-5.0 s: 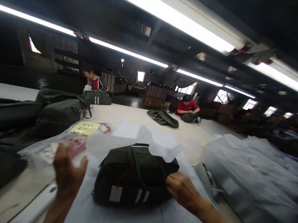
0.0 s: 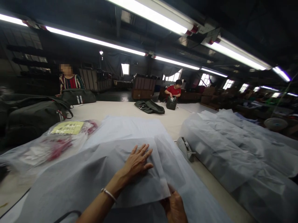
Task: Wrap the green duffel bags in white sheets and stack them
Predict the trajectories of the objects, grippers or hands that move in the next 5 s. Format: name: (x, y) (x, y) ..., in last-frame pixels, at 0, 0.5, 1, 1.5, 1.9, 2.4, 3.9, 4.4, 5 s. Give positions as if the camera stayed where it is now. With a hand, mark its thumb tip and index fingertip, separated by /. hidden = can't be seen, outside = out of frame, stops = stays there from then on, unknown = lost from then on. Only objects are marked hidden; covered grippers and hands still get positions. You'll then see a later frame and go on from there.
white wrapping sheet: (116, 173) (118, 178) (122, 178) (125, 186) (124, 192) (124, 191) (116, 192) (117, 188) (118, 178)
left hand: (152, 167)/(152, 151) (155, 177)/(158, 160) (154, 174)/(158, 160) (155, 174)/(159, 160) (154, 173)/(159, 161) (154, 173)/(159, 160) (153, 178)/(158, 161) (153, 177)/(157, 162) (135, 172)/(140, 159)
right hand: (163, 186)/(161, 182) (164, 189)/(163, 191) outside outside outside outside outside (164, 178)/(167, 183) (154, 152)/(152, 155)

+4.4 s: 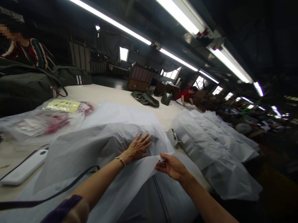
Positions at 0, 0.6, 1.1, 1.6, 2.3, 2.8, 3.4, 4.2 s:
white wrapping sheet: (119, 158) (120, 150) (116, 151) (117, 148) (127, 143) (128, 143) (142, 140) (132, 143)
left hand: (148, 154)/(152, 143) (137, 146)/(141, 138) (81, 176)/(85, 177) (87, 131)/(84, 133) (144, 137)/(145, 132) (145, 133)/(143, 134) stops
right hand: (159, 152)/(160, 156) (151, 135)/(149, 137) (149, 134)/(148, 137) (151, 135)/(150, 136) (151, 132)/(148, 135) (164, 146)/(169, 143) unknown

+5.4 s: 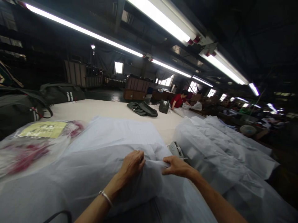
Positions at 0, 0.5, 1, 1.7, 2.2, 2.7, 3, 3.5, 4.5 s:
white wrapping sheet: (119, 180) (123, 177) (133, 171) (153, 160) (145, 163) (122, 175) (117, 179) (107, 183) (92, 191)
piece of clear tape: hidden hidden hidden hidden hidden hidden (162, 157) (146, 156) hidden
left hand: (143, 159)/(143, 161) (148, 159)/(147, 161) (148, 156)/(145, 159) (148, 157)/(143, 159) (147, 156)/(143, 160) (146, 157)/(145, 159) (146, 157)/(145, 159) (146, 158)/(145, 157) (143, 159)/(143, 158)
right hand: (165, 174)/(165, 168) (159, 157)/(161, 159) (175, 157)/(175, 157) (187, 153)/(187, 156) (188, 157)/(187, 159) unknown

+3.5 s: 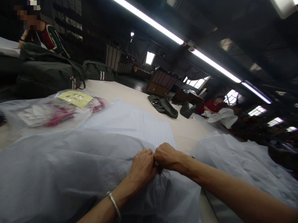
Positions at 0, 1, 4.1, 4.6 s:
white wrapping sheet: (107, 173) (92, 175) (114, 180) (96, 182)
piece of clear tape: (156, 162) hidden (161, 169) hidden
left hand: (156, 165)/(155, 163) (153, 166)/(153, 164) (86, 157)/(83, 157) (86, 157)/(85, 156)
right hand: (157, 169)/(159, 162) (152, 156)/(148, 147) (174, 166)/(174, 162) (99, 170)/(99, 158)

